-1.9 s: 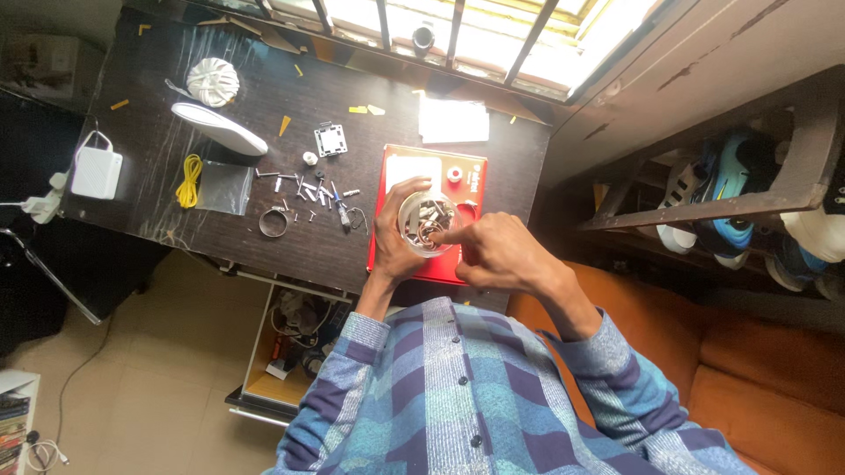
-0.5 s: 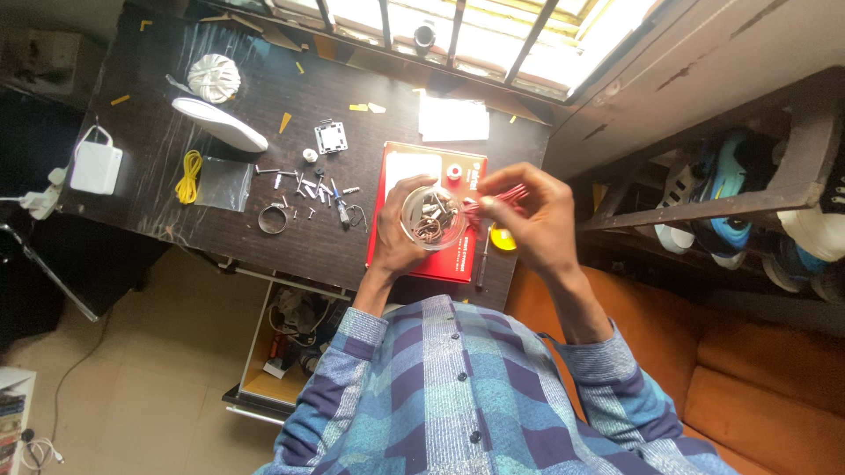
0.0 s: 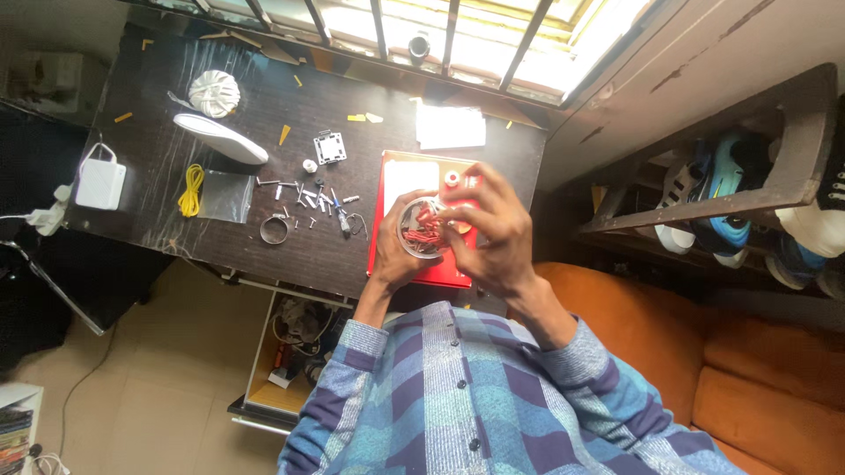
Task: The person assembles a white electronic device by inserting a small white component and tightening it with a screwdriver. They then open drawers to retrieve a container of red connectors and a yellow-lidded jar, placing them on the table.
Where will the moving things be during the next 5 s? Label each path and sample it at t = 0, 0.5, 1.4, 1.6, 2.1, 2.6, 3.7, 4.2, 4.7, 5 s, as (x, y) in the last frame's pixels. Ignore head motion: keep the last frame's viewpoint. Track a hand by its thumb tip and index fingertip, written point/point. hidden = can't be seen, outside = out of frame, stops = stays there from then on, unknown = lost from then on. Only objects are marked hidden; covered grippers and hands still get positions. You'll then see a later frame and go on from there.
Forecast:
clear plastic jar: (425, 227) (434, 223) (440, 221) (427, 212) (418, 204) (412, 209) (393, 308) (314, 380) (273, 445) (306, 430)
bundle of red wires: (429, 227) (440, 216) (447, 198) hidden hidden hidden hidden hidden hidden hidden
yellow jar lid: (497, 235) (497, 235) (497, 235) (497, 235) (497, 236) (509, 202) (303, 364) (235, 455) outside (246, 456)
left hand: (449, 251)/(430, 193) (447, 257)/(432, 194) (420, 219)/(443, 208) (385, 202)/(430, 199) (384, 197)/(428, 194) (383, 201)/(426, 195) (353, 354)/(374, 316) outside/(239, 440) outside outside
right hand: (442, 227)/(442, 216) (453, 226)/(457, 223) (495, 182)/(494, 170) (491, 235)/(511, 195) (493, 245)/(494, 216) (504, 189)/(509, 178) (364, 332)/(329, 302) (226, 428)/(286, 399) outside outside/(237, 448)

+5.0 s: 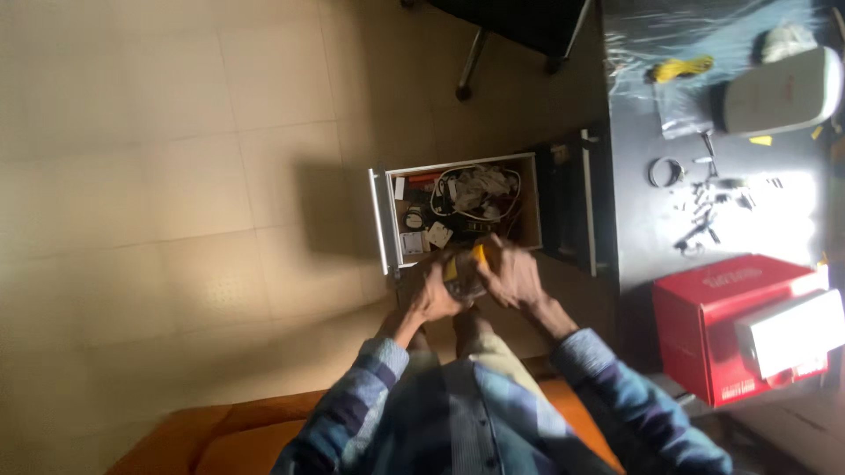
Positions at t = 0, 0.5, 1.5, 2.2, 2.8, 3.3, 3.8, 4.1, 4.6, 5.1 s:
clear plastic jar: (463, 273) (465, 236) (459, 201) (459, 201) hidden hidden hidden hidden hidden hidden
yellow jar lid: (482, 256) (467, 249) (461, 222) (461, 222) hidden hidden hidden hidden hidden hidden
white-rimmed drawer with bar handle: (458, 211) (458, 211) (505, 193) (488, 186) (496, 174) (545, 179) (545, 179) (545, 179) hidden hidden
left hand: (471, 305)/(456, 250) (422, 254)/(404, 223) (433, 244)/(420, 222) (443, 233)/(433, 228) (484, 201)/(483, 204) (526, 206)/(516, 217) (611, 269)/(608, 264) (623, 262)/(626, 256) (746, 257)/(740, 266) (679, 230)/(675, 210)
right hand: (478, 263)/(489, 244) (460, 235)/(476, 232) (467, 244)/(464, 244) (469, 239)/(469, 236) (478, 241)/(479, 239) (518, 235)/(515, 229) (609, 280)/(606, 270) (656, 286)/(638, 285) (770, 290)/(789, 258) (684, 263)/(684, 265)

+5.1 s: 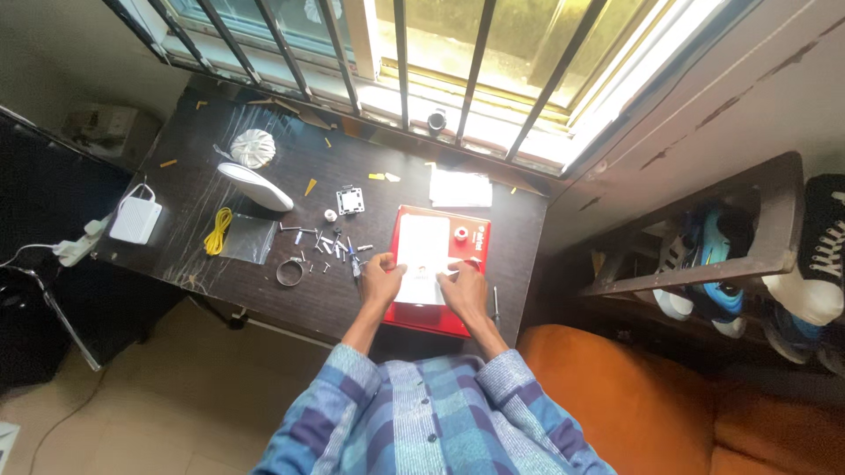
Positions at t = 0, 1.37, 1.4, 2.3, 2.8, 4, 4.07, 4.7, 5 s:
coiled yellow cable: (218, 231) (218, 231) (218, 231) (218, 231) (218, 231) (218, 231) (218, 231) (205, 244) (208, 241)
small clear plastic bag: (250, 239) (250, 239) (250, 239) (250, 239) (250, 239) (250, 239) (250, 239) (215, 241) (233, 247)
left hand: (405, 266)/(390, 255) (408, 284)/(408, 261) (408, 284)/(406, 259) (284, 252)/(291, 264) (270, 263)/(277, 258) (234, 264)/(241, 260) (225, 262)/(232, 257) (218, 259)/(215, 252) (216, 253)/(214, 248)
right hand: (440, 274)/(451, 267) (447, 274)/(453, 269) (446, 274)/(453, 270) (289, 243)/(302, 264) (291, 273)/(301, 268) (266, 272)/(275, 265) (262, 272)/(272, 261) (211, 291)/(216, 258) (219, 289)/(235, 260)

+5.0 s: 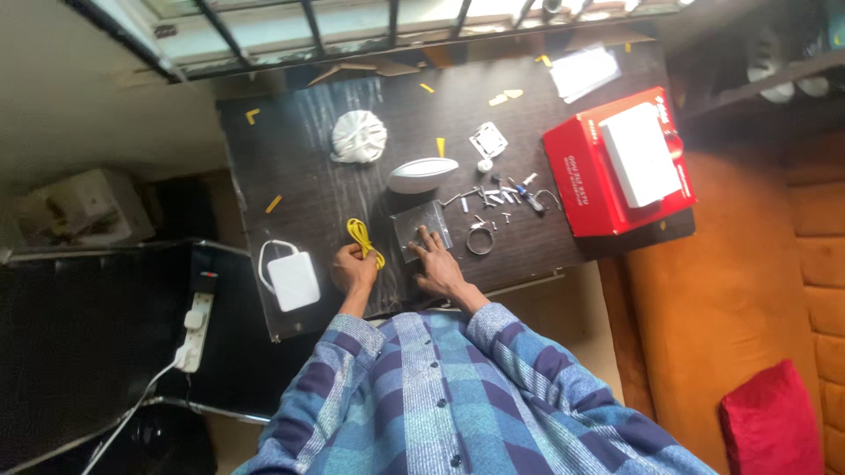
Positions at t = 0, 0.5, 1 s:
metal hose clamp ring: (481, 240) (484, 237) (514, 226)
left hand: (373, 251)/(362, 248) (383, 234)/(368, 225) (442, 237)/(431, 228)
right hand: (419, 279)/(410, 245) (476, 252)/(496, 229) (508, 239)/(522, 214)

